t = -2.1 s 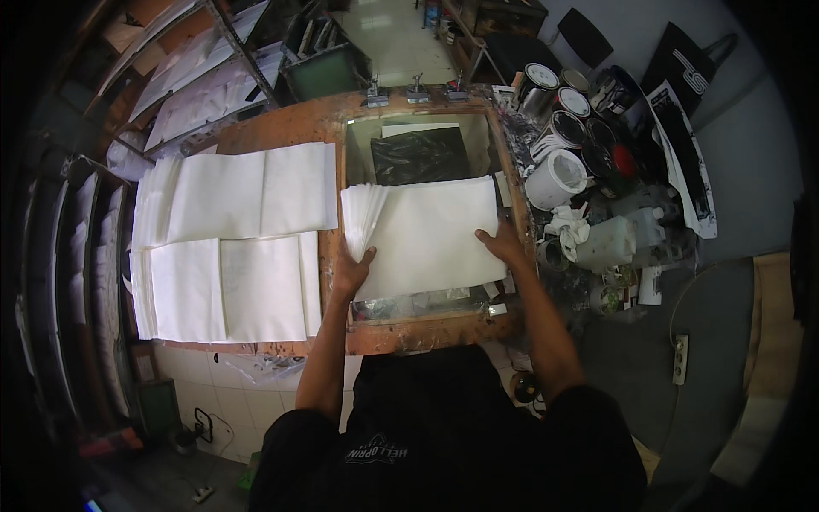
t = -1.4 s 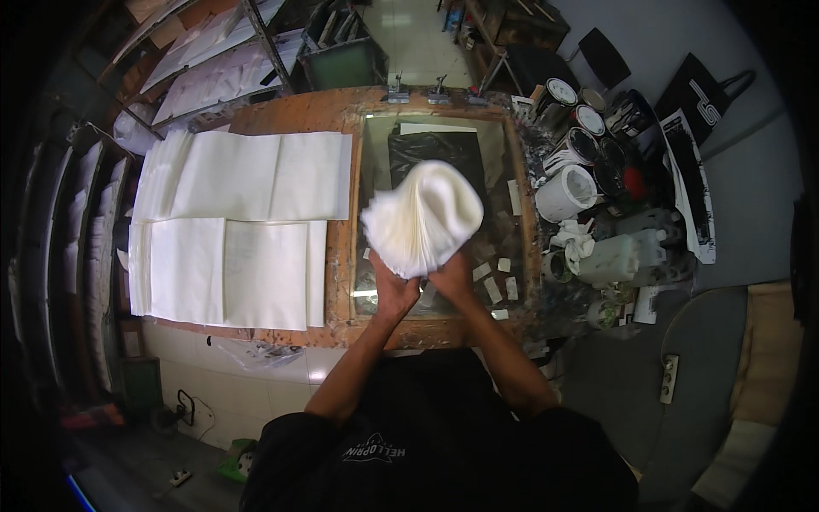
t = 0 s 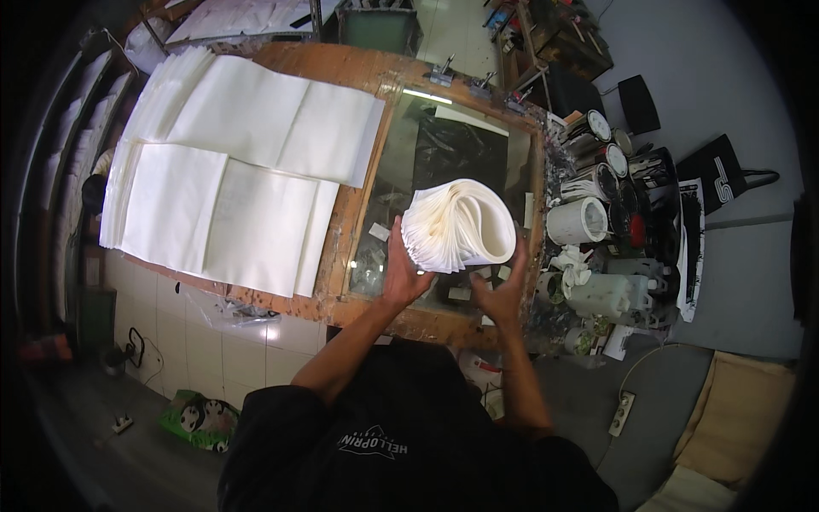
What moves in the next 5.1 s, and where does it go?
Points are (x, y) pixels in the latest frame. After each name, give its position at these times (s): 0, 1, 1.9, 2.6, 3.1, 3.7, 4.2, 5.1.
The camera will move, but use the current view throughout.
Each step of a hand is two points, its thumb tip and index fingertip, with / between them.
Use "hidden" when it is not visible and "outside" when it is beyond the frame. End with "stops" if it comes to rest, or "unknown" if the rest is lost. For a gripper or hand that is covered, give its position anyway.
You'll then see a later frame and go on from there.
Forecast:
thick stack of white fabric sheets: (461, 227) (462, 238) (461, 217) (496, 206) (539, 179) (562, 205) (543, 215) (420, 234)
left hand: (437, 266)/(400, 220) (447, 292)/(428, 260) (450, 264)/(413, 228) (466, 275)/(450, 241) (481, 282)/(474, 246) (511, 264)/(521, 226) (455, 214)/(492, 217) (389, 239)/(374, 225)
right hand: (481, 269)/(517, 234) (474, 268)/(495, 255) (493, 250)/(509, 232) (555, 206)/(562, 196) (613, 187)/(623, 169) (646, 218)/(658, 195) (617, 237)/(615, 211) (465, 230)/(484, 220)

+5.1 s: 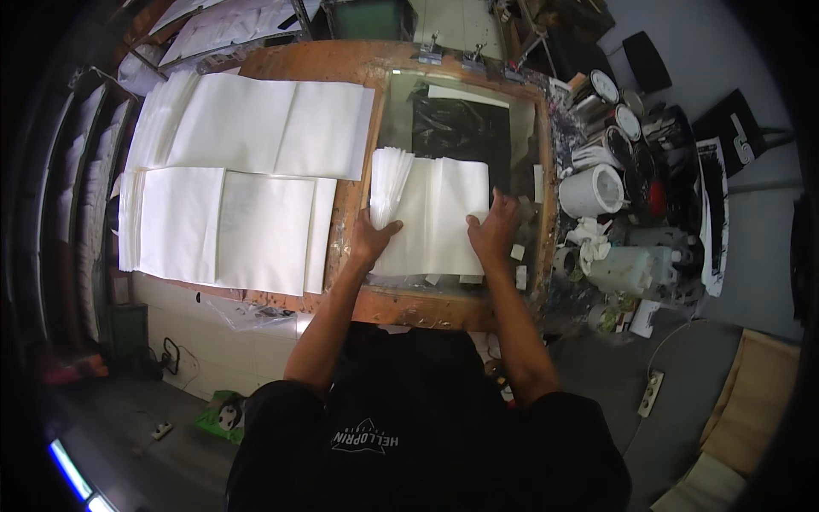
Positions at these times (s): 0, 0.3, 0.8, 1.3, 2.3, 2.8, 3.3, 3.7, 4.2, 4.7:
thick stack of white fabric sheets: (430, 215) (432, 207) (476, 194) (432, 207) (453, 177) (447, 201) (447, 195) (444, 190) (452, 182) (454, 180)
left hand: (399, 223)/(384, 210) (419, 220)/(413, 214) (500, 216)/(489, 204) (369, 211)/(355, 195) (367, 219)/(331, 187) (373, 208)/(352, 185) (367, 210)/(358, 188) (380, 202)/(358, 168) (392, 197)/(367, 168) (376, 206)/(360, 178)
right hand: (477, 207)/(496, 196) (430, 216)/(456, 204) (539, 206)/(492, 203) (498, 210)/(508, 201) (521, 218)/(533, 207) (525, 218)/(531, 204) (511, 214)/(516, 207) (507, 199)/(515, 194) (517, 196)/(525, 183) (526, 206)/(528, 202)

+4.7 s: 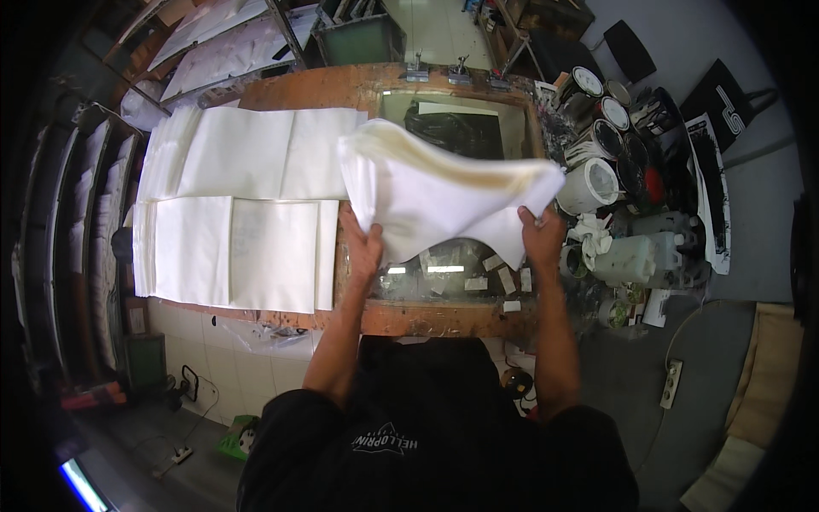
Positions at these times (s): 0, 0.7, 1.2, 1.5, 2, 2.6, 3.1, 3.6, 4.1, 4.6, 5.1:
thick stack of white fabric sheets: (445, 195) (450, 182) (456, 181) (451, 187) (451, 213) (454, 196) (450, 202) (450, 204) (453, 196) (447, 211) (449, 218)
left hand: (374, 228)/(357, 204) (381, 233)/(344, 200) (386, 220)/(362, 200) (379, 221)/(357, 197) (390, 222)/(366, 196) (396, 219)/(377, 197) (382, 222)/(365, 197) (390, 220)/(364, 194) (400, 220)/(381, 202) (387, 219)/(377, 200) (382, 223)/(360, 198)
right hand: (519, 211)/(520, 207) (532, 208)/(540, 193) (527, 212)/(533, 208) (520, 207)/(527, 199) (515, 212)/(526, 202) (522, 204)/(526, 189) (520, 213)/(525, 199) (514, 208)/(521, 200) (520, 206)/(529, 193) (510, 212)/(510, 197) (502, 230)/(504, 230)

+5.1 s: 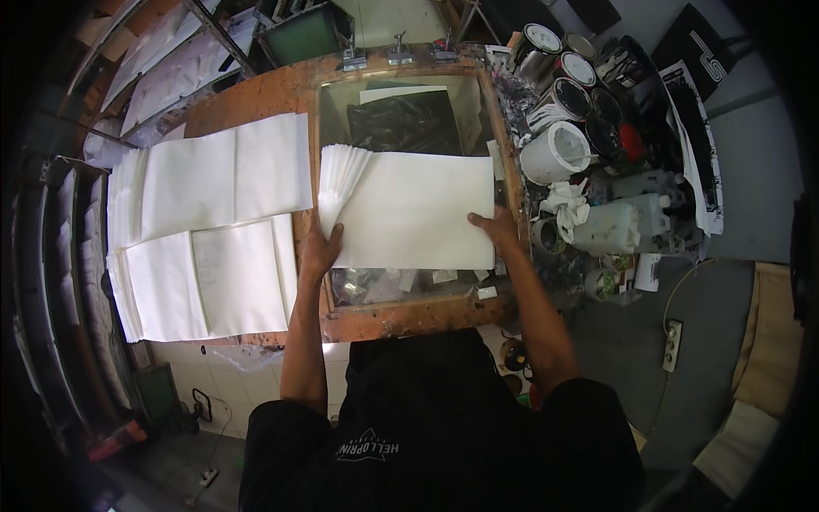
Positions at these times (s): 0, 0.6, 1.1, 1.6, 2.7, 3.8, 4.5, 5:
left hand: (340, 227)/(314, 204) (340, 220)/(313, 198) (349, 225)/(315, 209) (344, 234)/(307, 214) (431, 214)/(428, 183) (423, 248)/(424, 228) (374, 230)/(355, 196) (368, 229)/(317, 208)
right hand: (468, 212)/(471, 210) (470, 197)/(477, 193) (472, 203)/(485, 190) (464, 231)/(467, 229) (463, 232)/(469, 232) (463, 229)/(471, 229) (460, 232)/(469, 229) (463, 223)/(476, 220)

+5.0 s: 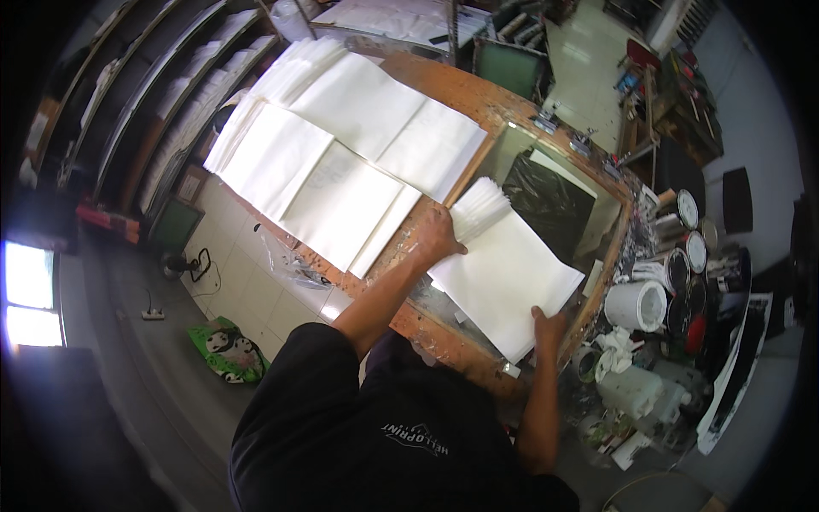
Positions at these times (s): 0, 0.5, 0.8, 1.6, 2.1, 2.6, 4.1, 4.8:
thick stack of white fabric sheets: (503, 271) (513, 256) (513, 243) (229, 299) (196, 240) (193, 165) (201, 127) (195, 133)
left hand: (464, 253)/(440, 207) (463, 248)/(438, 220) (449, 247)/(432, 215) (214, 328)/(205, 331) (183, 264)/(175, 272) (179, 183)/(176, 187) (180, 134)/(179, 138) (188, 136)/(185, 137)
right hand: (533, 306)/(543, 311) (543, 313)/(556, 312) (558, 289)/(569, 295) (240, 284)/(249, 277) (201, 220)/(210, 216) (197, 148)/(204, 146) (205, 99)/(208, 97) (196, 114)/(198, 112)

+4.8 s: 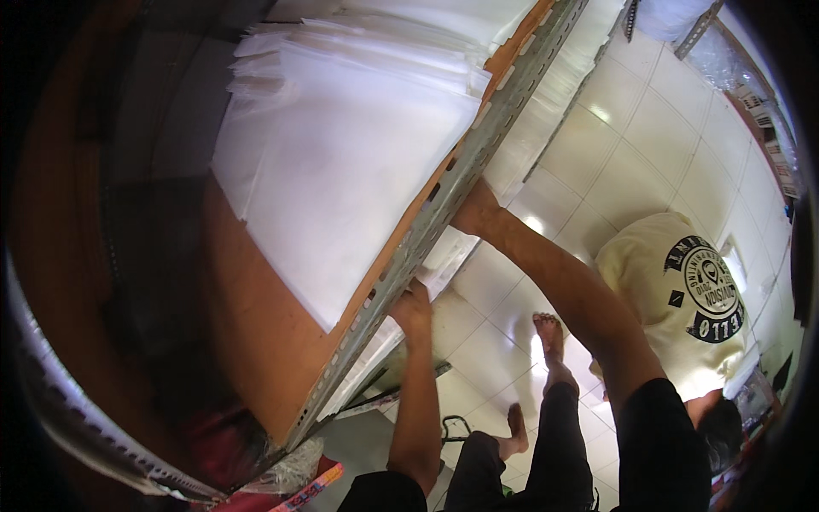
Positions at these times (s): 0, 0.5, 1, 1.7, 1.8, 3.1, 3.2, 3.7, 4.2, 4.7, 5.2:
thick stack of white fabric sheets: (442, 262) (411, 298) (411, 298) (411, 298) (411, 298) hidden hidden hidden hidden hidden hidden
stack of white fabric sheets: (339, 173) (315, 176) (339, 142) (393, 138) (392, 138) outside outside hidden hidden hidden hidden
left hand: (412, 270)/(388, 263) (341, 285)/(295, 297) (343, 246)/(317, 240) (301, 190)/(315, 182) (303, 195)/(318, 183) outside outside unknown
right hand: (432, 190)/(428, 169) (492, 278)/(499, 248) (511, 398)/(513, 384) (517, 407)/(524, 392) (515, 412)/(523, 396) outside outside unknown

